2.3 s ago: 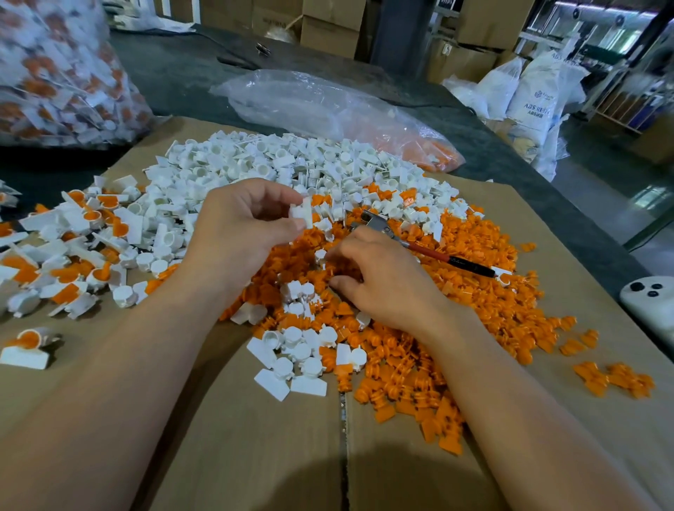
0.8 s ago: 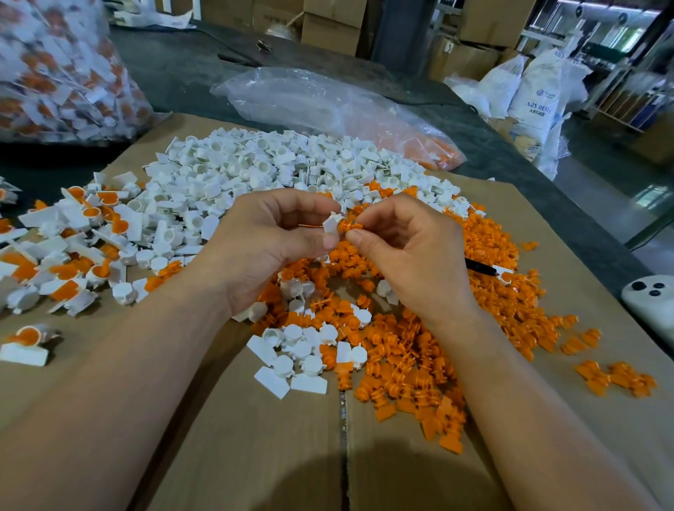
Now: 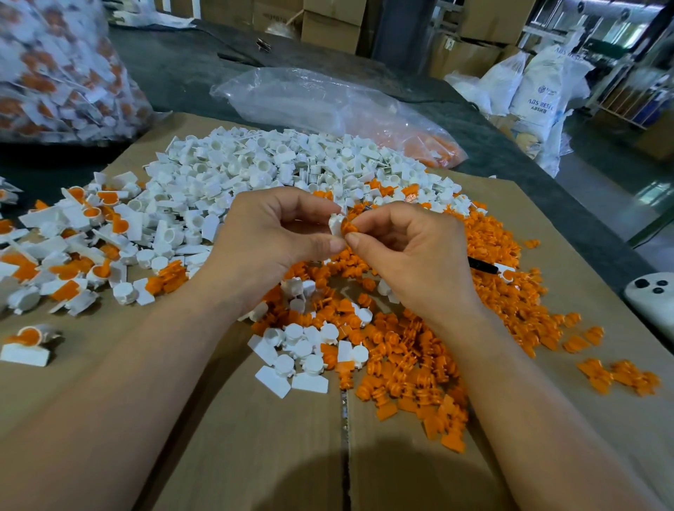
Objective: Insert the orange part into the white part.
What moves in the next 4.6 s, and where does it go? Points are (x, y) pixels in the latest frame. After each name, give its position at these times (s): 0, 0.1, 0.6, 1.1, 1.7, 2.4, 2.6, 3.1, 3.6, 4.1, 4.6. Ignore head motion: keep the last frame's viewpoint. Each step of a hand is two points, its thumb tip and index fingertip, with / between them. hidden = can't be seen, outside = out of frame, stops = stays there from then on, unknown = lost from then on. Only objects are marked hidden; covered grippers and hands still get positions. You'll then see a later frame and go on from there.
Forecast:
orange plastic part: (350, 224) (349, 224) (354, 237) (354, 233) (340, 234) (343, 237) (340, 238) (335, 232) (340, 235) stops
left hand: (349, 246)/(346, 211) (349, 246)/(347, 209) (356, 257)/(356, 220) (355, 253)/(355, 220) (338, 237)/(349, 216) (342, 248)/(340, 238) (335, 245)/(334, 237) (330, 239)/(323, 228) (334, 244)/(328, 234) (334, 242)/(331, 234) (341, 241)/(333, 232)
right hand: (340, 233)/(344, 226) (340, 230)/(345, 225) (348, 236)/(351, 236) (349, 234)/(354, 234) (332, 243)/(333, 231) (331, 245)/(331, 219) (328, 251)/(330, 212) (335, 249)/(336, 206) (331, 246)/(331, 203) (335, 245)/(331, 219) (335, 246)/(342, 194)

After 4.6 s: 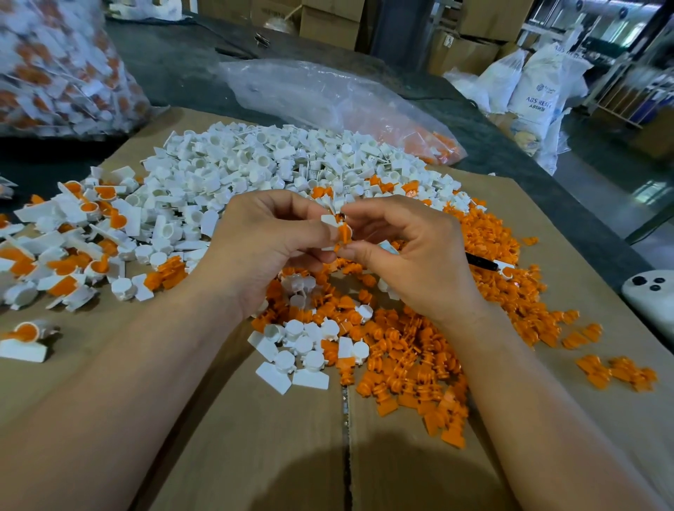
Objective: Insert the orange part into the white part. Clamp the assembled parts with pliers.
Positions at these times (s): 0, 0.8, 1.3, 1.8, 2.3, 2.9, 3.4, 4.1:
pliers with wrapped handle: (388, 247) (388, 247) (396, 245) (398, 249) (400, 230) (402, 203) (365, 222) (358, 228)
white plastic part: (331, 222) (329, 220) (324, 218) (322, 218) (319, 213) (297, 185) (294, 179) (291, 187)
orange plastic part: (344, 233) (343, 230) (337, 223) (335, 225) (331, 218) (311, 186) (309, 180) (304, 187)
left hand: (341, 237)/(334, 228) (340, 235)/(332, 223) (332, 229)/(326, 220) (329, 229)/(323, 218) (331, 225)/(318, 214) (313, 192)/(298, 183) (312, 187)/(297, 179) (305, 195)/(294, 187)
right hand: (336, 242)/(343, 189) (346, 233)/(352, 193) (376, 266)/(408, 220) (377, 285)/(405, 223) (395, 253)/(404, 226) (380, 215)/(392, 208) (349, 235)/(362, 205) (340, 245)/(357, 240)

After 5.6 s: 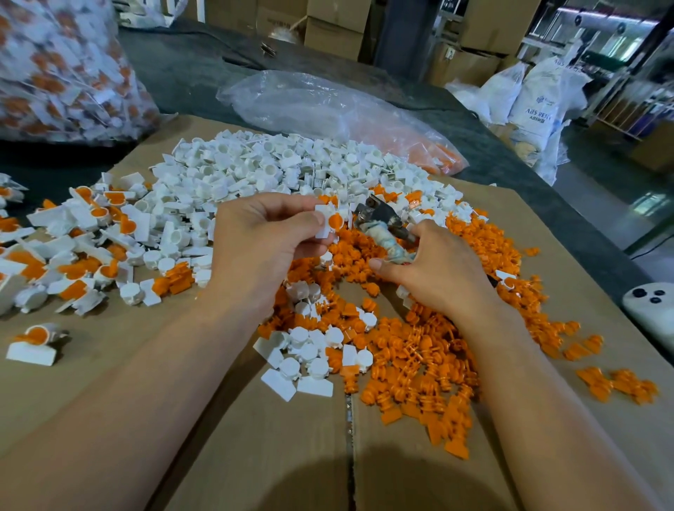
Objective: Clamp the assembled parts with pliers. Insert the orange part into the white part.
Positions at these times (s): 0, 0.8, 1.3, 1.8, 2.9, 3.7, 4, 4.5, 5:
pliers with wrapped handle: (395, 241) (392, 250) (391, 251) (391, 253) (393, 257) (478, 282) stops
white plastic part: (325, 218) (311, 200) hidden hidden hidden hidden hidden hidden hidden
orange plastic part: (336, 221) (318, 192) hidden hidden hidden hidden hidden hidden hidden
white plastic part: hidden hidden hidden (217, 195) (281, 200) (312, 218) (320, 225) stops
left hand: (325, 217)/(327, 206) (305, 203)/(304, 202) unknown
right hand: (365, 256)/(402, 228) (359, 265)/(402, 233) (359, 267)/(401, 231) (360, 267)/(399, 231) (362, 276)/(395, 231) (339, 276)/(350, 259) (351, 265)/(349, 258) (359, 242)/(360, 245) (362, 226)/(357, 221)

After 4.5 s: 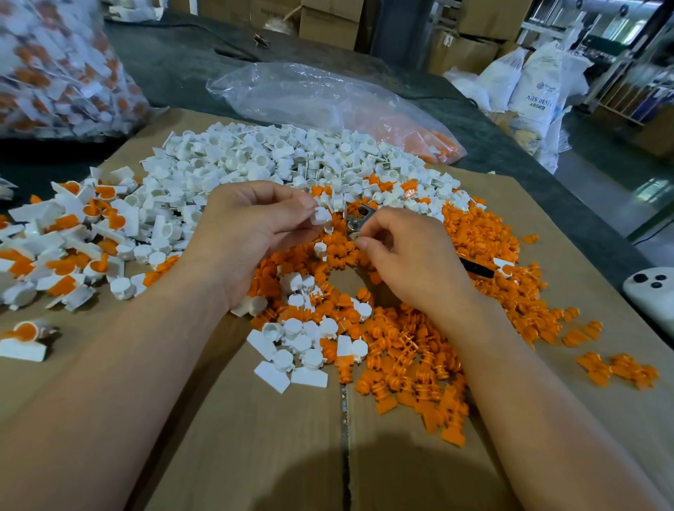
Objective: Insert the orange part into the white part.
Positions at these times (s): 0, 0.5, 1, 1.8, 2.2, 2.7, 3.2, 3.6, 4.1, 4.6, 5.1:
white plastic part: (320, 214) (317, 215) (325, 218) (337, 226) (333, 220) (336, 224) (334, 224) (325, 215) (326, 218) stops
orange plastic part: (356, 236) (357, 222) (352, 218) (347, 232) (345, 226) (347, 228) (345, 229) (340, 221) (342, 228) (341, 228) (338, 223)
left hand: (313, 210)/(318, 205) (321, 223)/(320, 210) (328, 220)/(327, 219) (340, 236)/(343, 230) (340, 224)/(341, 222) (341, 225)/(345, 227) (341, 223)/(340, 226) (331, 220)/(331, 221) (333, 234)/(334, 231) (334, 233)/(333, 230) (331, 230)/(328, 224)
right hand: (353, 232)/(354, 234) (355, 215)/(349, 209) (349, 219)/(353, 216) (348, 228)/(358, 240) (342, 225)/(347, 243) (343, 230)/(354, 246) (341, 230)/(349, 246) (333, 230)/(342, 236) (334, 234)/(335, 199) (331, 240)/(339, 182) (337, 239)/(340, 188)

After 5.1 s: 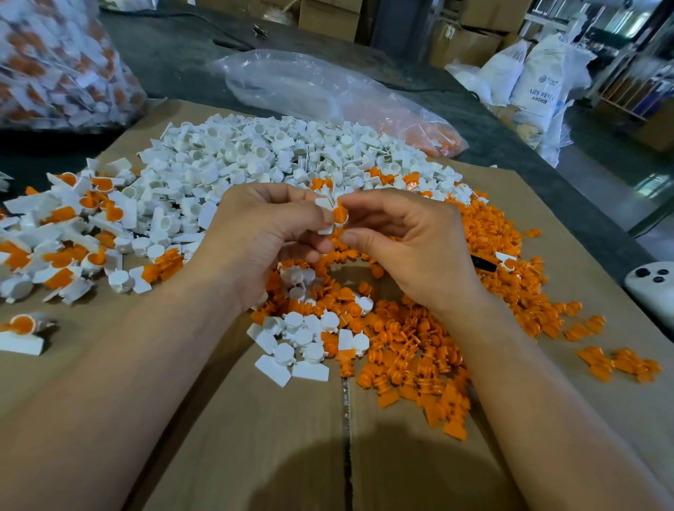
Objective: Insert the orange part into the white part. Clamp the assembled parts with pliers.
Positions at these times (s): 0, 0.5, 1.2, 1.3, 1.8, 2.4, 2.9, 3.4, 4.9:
pliers with wrapped handle: (481, 263) (481, 263) (481, 263) (481, 263) (481, 263) (398, 238) (423, 176) (376, 198) (354, 212)
white plastic part: (326, 213) (329, 210) (333, 210) (331, 208) (326, 206) (323, 205) (304, 180) (294, 169) (286, 174)
orange plastic part: (340, 215) (344, 216) (348, 221) (347, 219) (339, 212) (338, 211) (321, 183) (310, 168) (302, 174)
left hand: (333, 222)/(329, 215) (336, 225)/(334, 219) (342, 225)/(346, 224) (341, 222)/(345, 221) (333, 217)/(329, 210) (332, 215)/(329, 211) (319, 189)/(311, 186) (309, 175)/(300, 171) (305, 178)/(299, 179)
right hand: (338, 231)/(342, 179) (338, 227)/(344, 174) (340, 232)/(345, 177) (347, 227)/(359, 169) (391, 244)/(415, 222) (386, 265)/(412, 249) (430, 212)/(425, 187) (374, 222)/(376, 195) (344, 242)/(350, 230)

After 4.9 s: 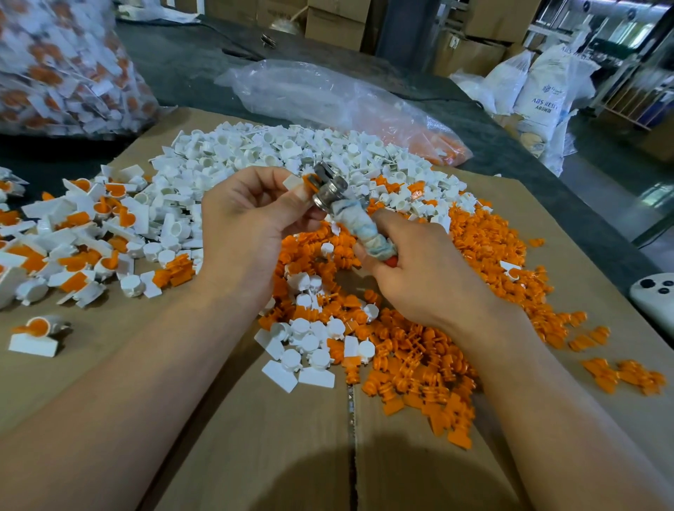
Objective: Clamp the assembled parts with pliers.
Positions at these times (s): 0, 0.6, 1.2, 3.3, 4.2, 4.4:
pliers with wrapped handle: (363, 225) (358, 229) (398, 212) (393, 242) stops
white plastic part: (294, 183) (287, 181) (325, 205) hidden hidden hidden
orange plastic part: (310, 183) (302, 183) (335, 201) hidden hidden hidden
left hand: (312, 188)/(307, 189) (305, 187)/(300, 185) (320, 204)/(324, 196) (224, 171)/(232, 173) (262, 201)/(262, 214) (266, 198)/(256, 201)
right hand: (349, 251)/(356, 239) (347, 253)/(358, 244) (372, 227)/(409, 219) (361, 262)/(402, 228) (359, 264)/(398, 227) (358, 262)/(397, 229)

